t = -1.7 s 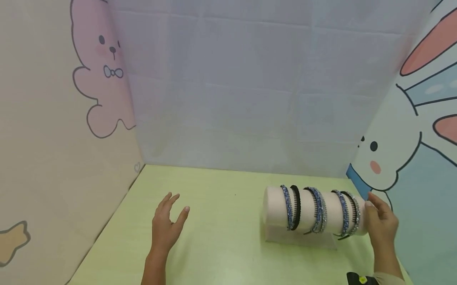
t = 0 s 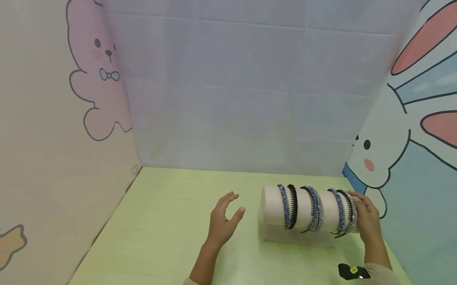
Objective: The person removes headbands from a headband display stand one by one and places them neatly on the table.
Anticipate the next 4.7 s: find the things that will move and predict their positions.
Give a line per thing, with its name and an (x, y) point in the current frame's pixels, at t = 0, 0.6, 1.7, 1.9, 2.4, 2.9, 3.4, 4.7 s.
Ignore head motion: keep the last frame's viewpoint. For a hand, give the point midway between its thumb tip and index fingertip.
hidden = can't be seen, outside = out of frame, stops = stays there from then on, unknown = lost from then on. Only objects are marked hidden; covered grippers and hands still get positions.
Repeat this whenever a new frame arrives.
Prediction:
blue rhinestone headband: (286, 206) (286, 206) (286, 206) (286, 206) (286, 205) (283, 204) (275, 204) (264, 204)
left hand: (240, 202) (258, 202) (281, 192) (285, 192) (286, 198) (284, 199) (277, 199) (264, 199)

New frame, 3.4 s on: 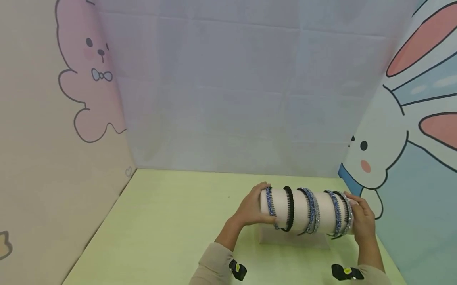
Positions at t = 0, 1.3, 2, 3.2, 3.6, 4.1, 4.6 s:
blue rhinestone headband: (271, 207) (260, 207) (251, 208) (233, 206) (225, 203) (222, 202) (228, 202)
left hand: (273, 201) (260, 201) (254, 204) (230, 197) (222, 197) (221, 200) (227, 201)

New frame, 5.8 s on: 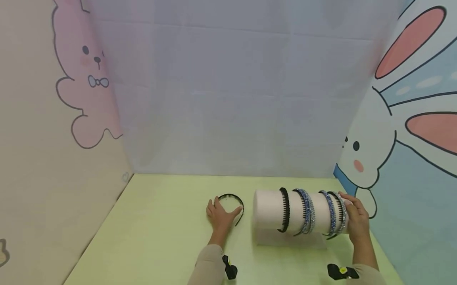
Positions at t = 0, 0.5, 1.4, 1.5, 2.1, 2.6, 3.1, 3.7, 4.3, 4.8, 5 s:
black toothed headband: (286, 209) (286, 209) (286, 209) (286, 209) (286, 209) (286, 209) (286, 208) (285, 209) (279, 208) (274, 208) (273, 209)
left hand: (227, 202) (230, 201) (252, 203) (256, 202) (277, 196) (290, 196) (289, 202) (287, 207) (282, 205) (277, 206) (276, 206)

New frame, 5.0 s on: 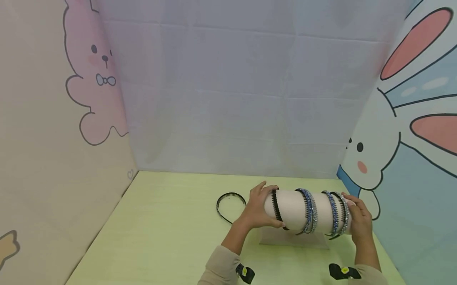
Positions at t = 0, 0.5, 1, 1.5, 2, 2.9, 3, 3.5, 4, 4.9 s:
black toothed headband: (276, 208) (268, 207) (263, 207) (259, 207) (249, 211) (239, 225) (238, 225) (220, 229) (207, 225) (198, 208)
left hand: (279, 205) (272, 205) (266, 205) (262, 206) (253, 211) (239, 222) (236, 223) (220, 221) (206, 217) (196, 201)

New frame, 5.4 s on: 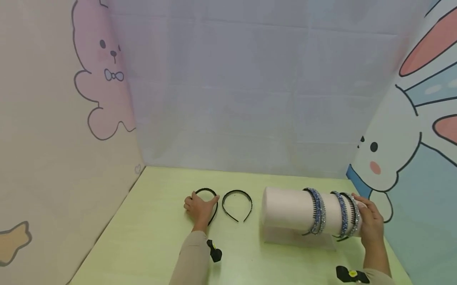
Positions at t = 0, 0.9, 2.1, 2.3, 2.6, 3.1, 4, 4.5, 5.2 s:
left hand: (204, 194) (209, 202) (206, 197) (207, 196) (217, 196) (234, 203) (275, 204) (291, 198) (303, 195)

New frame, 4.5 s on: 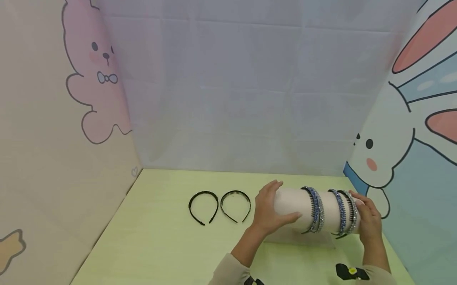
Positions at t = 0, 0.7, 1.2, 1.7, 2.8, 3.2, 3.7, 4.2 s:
blue rhinestone headband: (316, 209) (316, 209) (316, 209) (317, 209) (296, 206) (290, 205) (282, 205) (275, 204)
left hand: (289, 197) (301, 194) (317, 195) (317, 204) (298, 205) (292, 204) (284, 203) (279, 199)

